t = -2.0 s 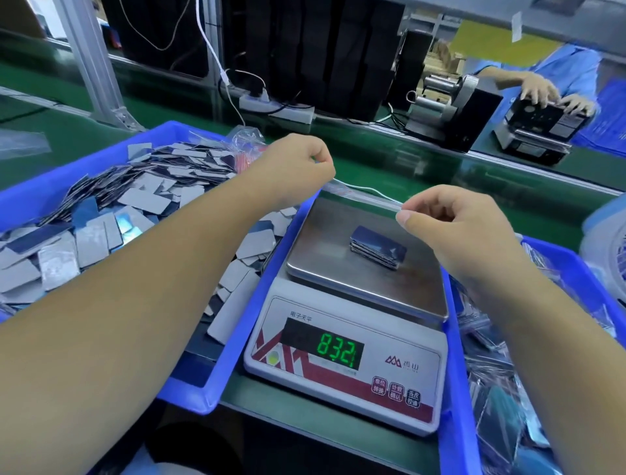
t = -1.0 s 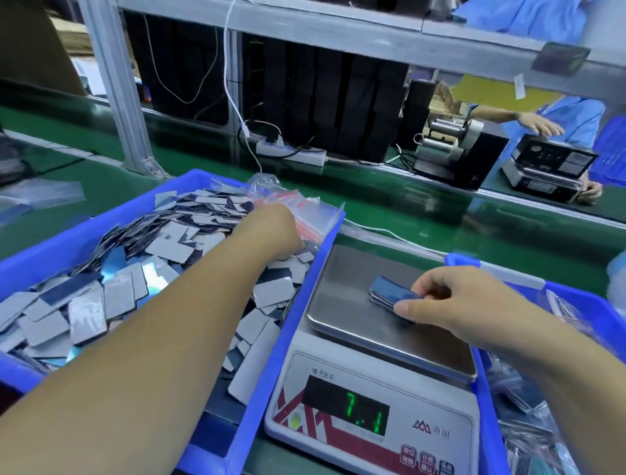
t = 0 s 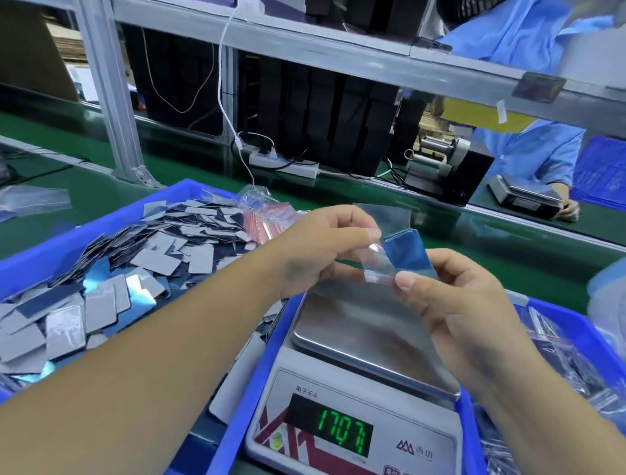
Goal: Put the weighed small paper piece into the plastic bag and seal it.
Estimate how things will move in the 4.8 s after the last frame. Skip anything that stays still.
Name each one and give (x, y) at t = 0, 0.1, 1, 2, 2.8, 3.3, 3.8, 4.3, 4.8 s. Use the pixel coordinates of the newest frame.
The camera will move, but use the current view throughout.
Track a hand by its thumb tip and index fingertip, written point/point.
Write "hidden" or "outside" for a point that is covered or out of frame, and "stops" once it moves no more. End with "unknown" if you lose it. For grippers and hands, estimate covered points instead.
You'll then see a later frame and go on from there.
stack of blue rectangular pieces: (410, 257) (416, 254) (392, 300) (386, 305) (413, 265) (416, 258) (418, 257) (431, 251) (415, 259)
small clear zip bag: (382, 240) (386, 236) (323, 221) (341, 223) (350, 226) (354, 224) (363, 227) (360, 224) (364, 227)
left hand: (381, 236)/(374, 237) (389, 242)/(379, 242) (335, 250)/(331, 256) (363, 245)/(325, 255) (393, 233)/(393, 255) (395, 234)/(386, 255) (397, 255)/(397, 243) (382, 223)/(399, 247) (392, 230)/(395, 257)
right hand: (401, 287)/(399, 264) (408, 282)/(407, 256) (382, 318)/(389, 303) (379, 308)/(371, 299) (405, 265)/(404, 244) (411, 264)/(415, 239) (412, 264)/(417, 239) (421, 261)/(431, 234) (404, 267)/(414, 244)

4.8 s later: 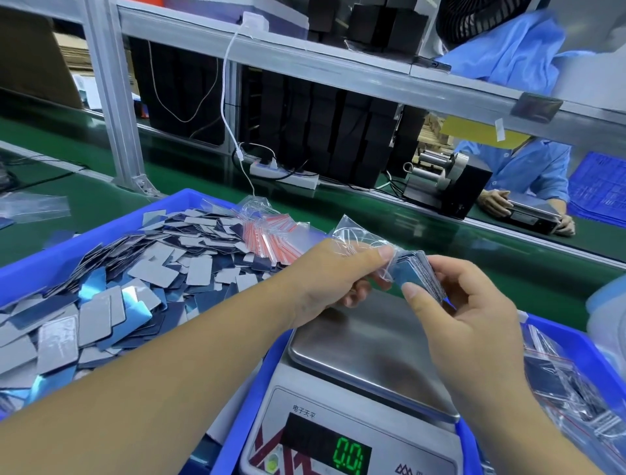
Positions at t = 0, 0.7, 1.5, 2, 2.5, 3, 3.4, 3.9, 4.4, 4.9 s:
stack of blue rectangular pieces: (415, 276) (404, 292) (398, 267) (380, 257) (388, 270) (393, 306) (386, 309) (386, 309) (393, 316) (393, 324)
small clear zip bag: (364, 243) (366, 243) (364, 233) (375, 243) (393, 264) (392, 299) (387, 302) (388, 302) (394, 309) (393, 316)
left hand: (392, 246)/(394, 274) (392, 275)/(405, 275) (395, 269)/(404, 258) (404, 277)/(406, 264) (418, 304)/(429, 277) (397, 296)/(402, 283) (393, 277)/(394, 277) (388, 275)/(382, 272) (392, 283)/(389, 278) (392, 287)/(386, 289)
right hand: (404, 285)/(414, 262) (396, 296)/(393, 273) (407, 296)/(403, 281) (403, 288)/(405, 276) (422, 272)/(422, 274) (414, 283)/(411, 281) (409, 288)/(411, 274) (411, 287)/(422, 272) (418, 286)/(428, 284) (405, 292)/(420, 288)

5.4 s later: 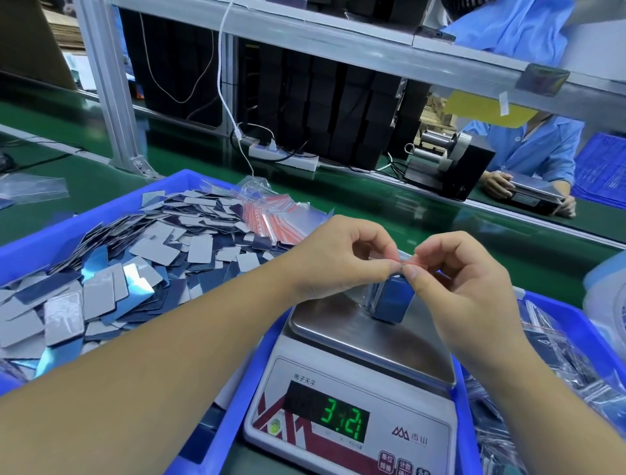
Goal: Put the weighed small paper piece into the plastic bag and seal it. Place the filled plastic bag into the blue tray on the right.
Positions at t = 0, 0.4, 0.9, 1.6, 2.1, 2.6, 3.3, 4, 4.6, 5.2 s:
stack of blue rectangular pieces: (391, 299) (391, 301) (391, 302) (393, 303) (399, 291) (380, 307) (380, 307) (425, 301) hidden hidden
small clear zip bag: (391, 292) (390, 294) (391, 295) (393, 291) (398, 283) (377, 314) (377, 314) (415, 298) hidden hidden
left hand: (394, 267)/(395, 265) (395, 271)/(397, 270) (397, 271)/(397, 269) (383, 272)/(383, 271) (383, 261)/(378, 257) (347, 198)/(341, 227) (325, 199)/(313, 237) (322, 217)/(312, 244) (317, 199)/(311, 226) (213, 172)/(214, 206)
right hand: (400, 267)/(412, 256) (405, 271)/(410, 259) (403, 272)/(409, 262) (398, 279)/(426, 274) (413, 268)/(423, 273) (388, 306)/(395, 317) (403, 284)/(402, 295) (410, 302)/(410, 290) (496, 358)/(528, 373) (265, 278)/(273, 282)

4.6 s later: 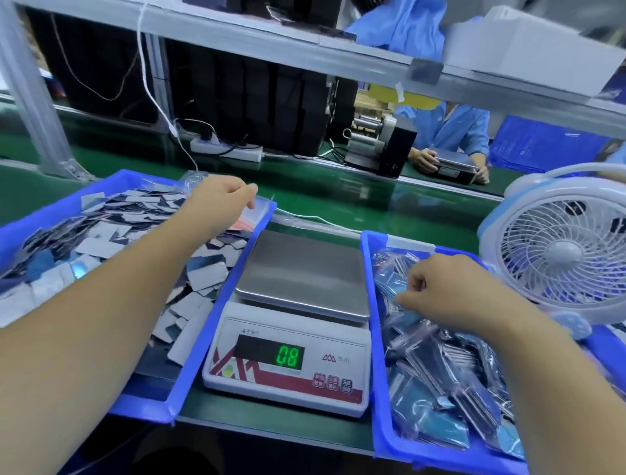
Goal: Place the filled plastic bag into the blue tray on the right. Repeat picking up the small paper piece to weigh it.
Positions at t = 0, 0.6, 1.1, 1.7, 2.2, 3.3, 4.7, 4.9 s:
bunch of white-backed pieces: hidden hidden (199, 275) (197, 272) (199, 225) (313, 273) stops
left hand: (251, 185)/(250, 209) (151, 169)/(157, 200) (164, 166)/(172, 198) (169, 167)/(176, 200) (171, 170)/(179, 201) (177, 187)/(180, 215) (186, 205)/(193, 212) (188, 205)/(195, 212)
right hand: (398, 294)/(421, 301) (210, 257)/(218, 260) (200, 279)/(203, 252) (193, 280)/(196, 271) (194, 220)/(194, 218) (307, 243)/(308, 251) (140, 362)/(140, 316) (158, 367)/(137, 310)

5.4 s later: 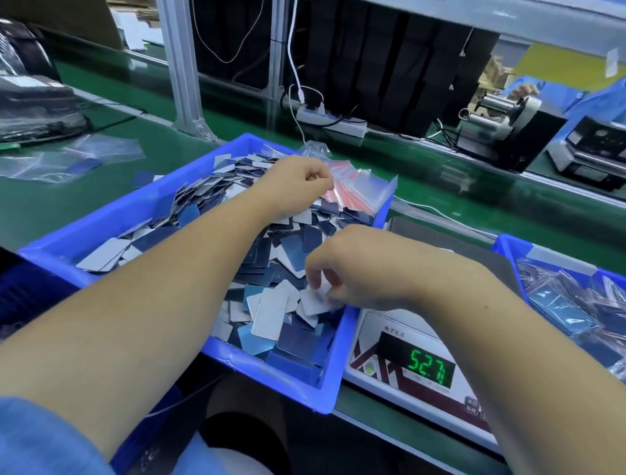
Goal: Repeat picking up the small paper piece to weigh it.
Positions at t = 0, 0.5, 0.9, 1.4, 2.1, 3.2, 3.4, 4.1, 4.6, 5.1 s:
bunch of white and blue pieces: (318, 299) (324, 307) (319, 301) (327, 261) (351, 210) (454, 276) stops
left hand: (328, 179)/(332, 187) (326, 183)/(329, 192) (329, 183)/(332, 193) (331, 187)/(333, 195) (331, 190)/(328, 201) (330, 187)/(333, 197) (329, 190)/(331, 201) (336, 197)/(339, 208) (349, 242)/(339, 248) (358, 269)/(330, 251)
right hand: (321, 294)/(311, 286) (315, 308)/(306, 290) (315, 298)/(312, 295) (327, 248)/(321, 231) (355, 205)/(351, 204) (480, 253)/(477, 264) (492, 255)/(483, 272) (491, 248)/(484, 258) (489, 252)/(481, 264) (488, 252)/(481, 264)

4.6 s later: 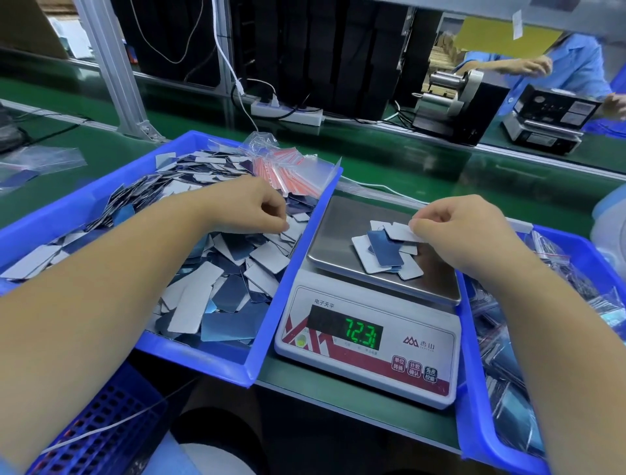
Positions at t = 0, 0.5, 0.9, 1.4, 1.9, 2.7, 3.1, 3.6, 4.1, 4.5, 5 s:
single blue and white piece: (293, 229) (293, 229) (293, 229) (288, 222) (287, 207) (275, 238) (282, 238) (281, 247) hidden hidden hidden
left hand: (287, 225)/(278, 231) (294, 249)/(269, 236) (294, 240)/(296, 208) (292, 221)/(297, 210) (289, 189)/(283, 201) (283, 220)/(275, 231) (290, 220)/(299, 218) (295, 233)/(290, 238) (291, 236)/(289, 241) (291, 237)/(289, 240) (283, 229)/(290, 235)

